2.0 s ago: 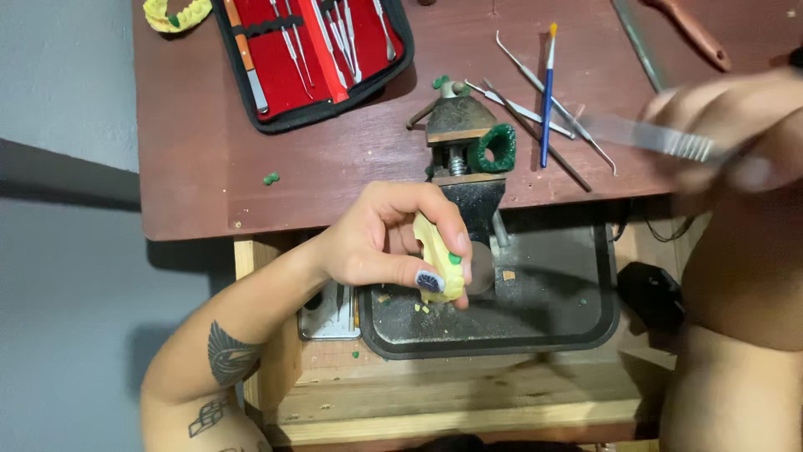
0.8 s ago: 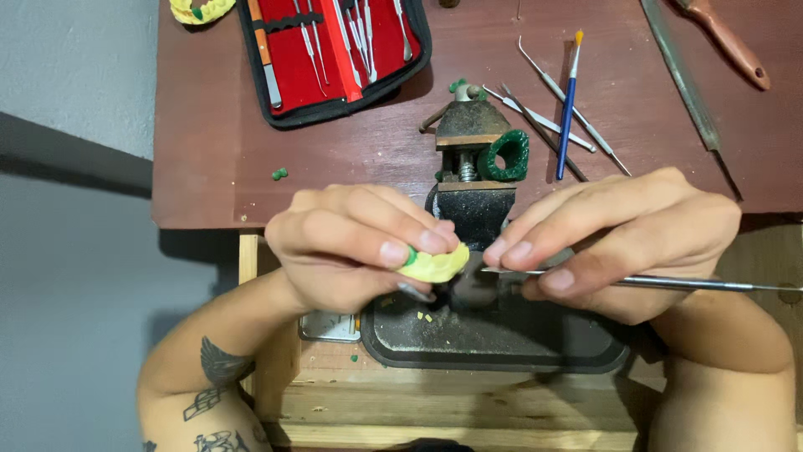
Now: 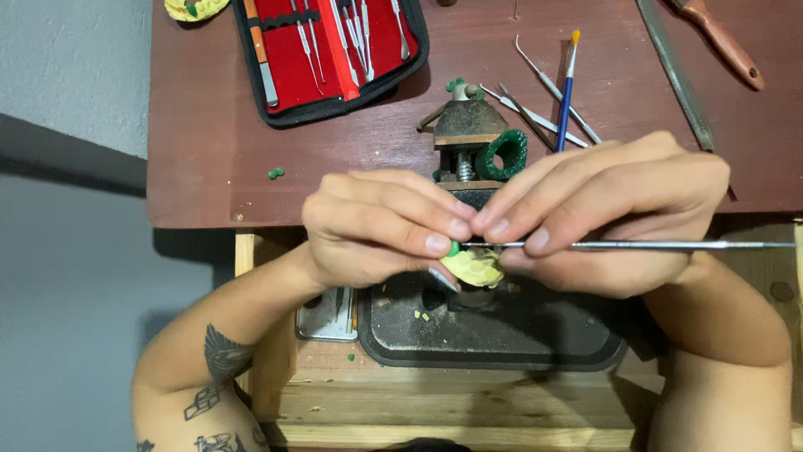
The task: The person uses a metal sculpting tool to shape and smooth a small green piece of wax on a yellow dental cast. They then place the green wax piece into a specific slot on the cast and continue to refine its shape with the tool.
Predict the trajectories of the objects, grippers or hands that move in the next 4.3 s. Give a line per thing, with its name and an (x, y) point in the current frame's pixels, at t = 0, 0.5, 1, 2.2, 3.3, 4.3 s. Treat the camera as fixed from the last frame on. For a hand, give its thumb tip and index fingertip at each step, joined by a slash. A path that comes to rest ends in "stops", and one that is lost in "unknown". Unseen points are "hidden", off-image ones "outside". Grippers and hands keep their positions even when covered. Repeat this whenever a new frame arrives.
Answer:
yellow dental cast with green wax: (473, 266) (474, 265) (476, 266) (476, 264) (445, 278) (423, 293)
metal sculpting tool: (634, 245) (626, 222) (622, 212) (620, 208) (667, 307) (647, 292)
left hand: (445, 273)/(443, 249) (446, 262)/(445, 241) (443, 264)/(445, 243) (444, 261)/(446, 239) (418, 279)/(422, 261) (455, 271)/(463, 252)
right hand: (515, 268)/(533, 249) (503, 263)/(520, 243) (510, 260)/(526, 240) (501, 252)/(519, 238) (548, 300)/(548, 278) (521, 313)/(544, 304)

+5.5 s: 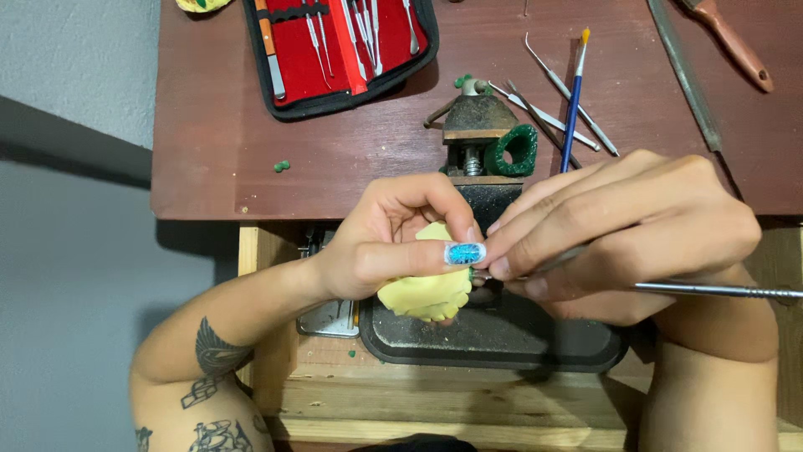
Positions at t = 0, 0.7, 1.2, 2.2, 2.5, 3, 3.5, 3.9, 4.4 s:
yellow dental cast with green wax: (427, 284) (432, 286) (434, 288) (437, 288) (436, 288) (436, 288) (435, 287) (436, 289) (462, 270)
metal sculpting tool: (652, 286) (672, 321) (673, 324) (662, 316) (659, 319) (661, 337) (666, 336) (666, 332) (683, 296)
left hand: (459, 259)/(465, 240) (469, 257)/(471, 242) (470, 258)/(471, 243) (472, 262)/(473, 244) (472, 261)/(473, 243) (472, 257)/(474, 243) (470, 257)/(471, 240) (473, 260)/(474, 242) (446, 269)/(461, 214)
right hand: (520, 303)/(534, 294) (525, 306)/(552, 316) (520, 295)/(556, 310) (532, 296)/(548, 304) (536, 303)/(546, 307) (525, 306)/(560, 316) (522, 302)/(559, 318) (529, 304)/(560, 316) (568, 301)/(578, 290)

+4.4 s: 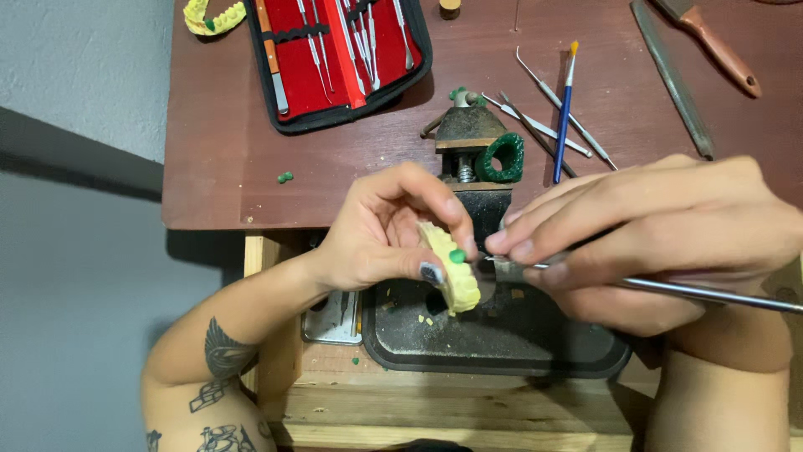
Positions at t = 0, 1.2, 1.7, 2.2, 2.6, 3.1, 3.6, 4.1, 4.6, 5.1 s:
yellow dental cast with green wax: (452, 269) (471, 262) (442, 283) (429, 252) (435, 259) (426, 252) (427, 257) (424, 252) (430, 215) (429, 237)
metal sculpting tool: (652, 286) (592, 335) (609, 254) (625, 261) (622, 274) (617, 290) (621, 291) (627, 289) (637, 287) (633, 306)
left hand: (437, 268)/(451, 216) (460, 310)/(428, 305) (421, 270)/(442, 250) (450, 262)/(453, 212) (453, 250)/(455, 225) (450, 259)/(460, 216) (441, 251)/(468, 224) (441, 253)/(464, 223) (457, 241)/(458, 176) (464, 258)/(470, 198)
right hand: (547, 294)/(558, 284) (465, 309)/(540, 321) (533, 379)/(560, 304) (523, 254)/(536, 233) (524, 273)/(534, 258) (539, 285)/(524, 280) (530, 290)/(522, 280) (512, 278)/(516, 277) (543, 268)/(534, 245) (510, 271)/(519, 273)

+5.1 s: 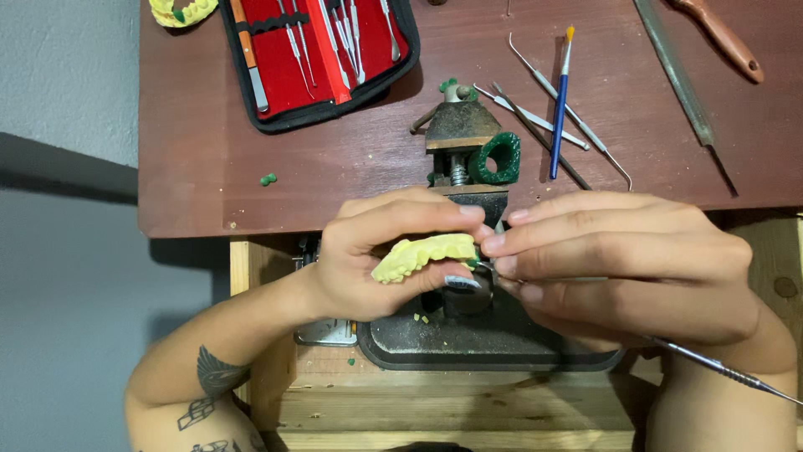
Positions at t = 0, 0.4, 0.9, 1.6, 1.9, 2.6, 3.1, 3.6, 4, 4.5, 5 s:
yellow dental cast with green wax: (424, 252) (425, 256) (428, 254) (432, 252) (436, 252) (438, 246) (442, 240) (445, 238) (444, 239) (446, 250) (445, 253)
metal sculpting tool: (650, 336) (649, 337) (651, 329) (649, 324) (650, 322) (647, 317) (648, 307) (648, 296) (651, 298) (653, 312) (649, 311)
left hand: (463, 273)/(468, 210) (461, 280)/(455, 200) (467, 275)/(455, 199) (470, 270)/(459, 192) (474, 267)/(458, 194) (478, 259)/(460, 186) (479, 252)/(446, 153) (475, 248)/(447, 167) (478, 250)/(451, 176) (478, 256)/(466, 220) (482, 259)/(467, 223)
right hand: (513, 293)/(524, 296) (515, 289)/(522, 293) (509, 284)/(518, 293) (528, 287)/(522, 282) (523, 287)/(515, 273) (538, 279)/(521, 273) (519, 276)/(531, 274) (522, 284)/(530, 280) (517, 286)/(532, 286) (513, 283)/(529, 279) (540, 293)/(531, 282)

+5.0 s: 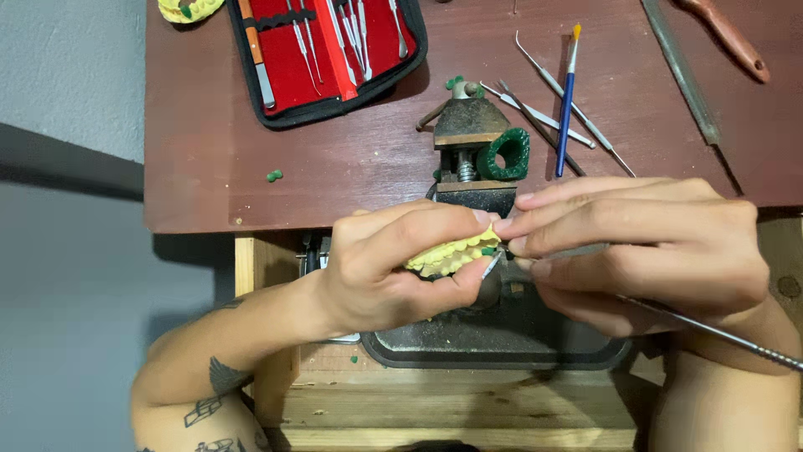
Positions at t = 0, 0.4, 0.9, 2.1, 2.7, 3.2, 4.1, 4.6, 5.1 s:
metal sculpting tool: (659, 311) (652, 279) (656, 282) (660, 300) (658, 313) (655, 329) (652, 337) (652, 339) (657, 319)
left hand: (489, 259)/(475, 222) (487, 255)/(469, 214) (489, 254)/(481, 228) (482, 257)/(485, 227) (461, 248)/(480, 209) (463, 249)/(484, 217) (454, 250)/(482, 220) (455, 253)/(480, 213) (481, 260)/(470, 221)
right hand: (549, 293)/(539, 282) (520, 265)/(546, 272) (518, 268)/(540, 271) (524, 289)/(536, 280) (524, 292)/(538, 288) (511, 280)/(531, 285) (509, 278)/(525, 280) (507, 272)/(524, 278) (557, 291)/(532, 264)

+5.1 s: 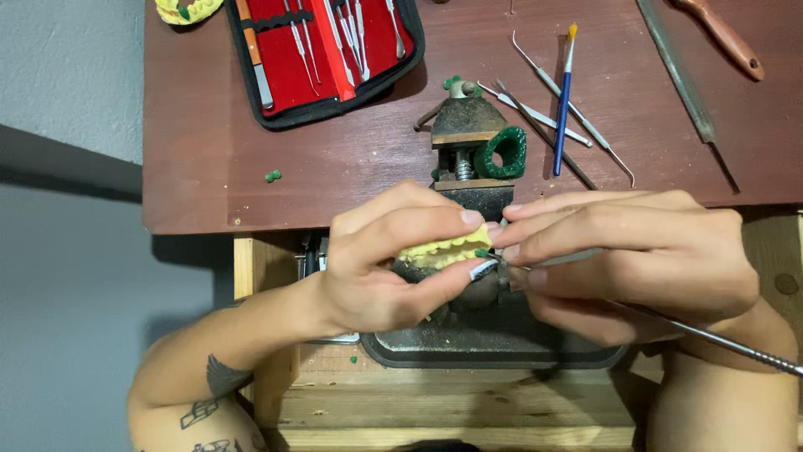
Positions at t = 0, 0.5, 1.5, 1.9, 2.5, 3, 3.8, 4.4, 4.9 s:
yellow dental cast with green wax: (445, 249) (454, 252) (448, 264) (458, 281) (459, 285) (459, 287) (458, 286) (457, 284) (444, 264)
metal sculpting tool: (652, 315) (657, 332) (655, 334) (656, 336) (661, 339) (661, 345) (663, 343) (660, 343) (654, 295)
left hand: (479, 258)/(467, 220) (469, 272)/(462, 238) (467, 276)/(460, 255) (456, 282)/(457, 281) (452, 291)/(455, 286) (455, 296)/(462, 292) (457, 294)/(461, 294) (452, 291)/(462, 289) (466, 280)/(439, 242)
right hand: (554, 289)/(529, 262) (553, 295)/(512, 273) (535, 288)/(507, 280) (516, 285)/(497, 283) (522, 303)/(506, 294) (534, 317)/(516, 313) (551, 314)/(519, 313) (540, 323)/(525, 323) (521, 291)/(550, 291)

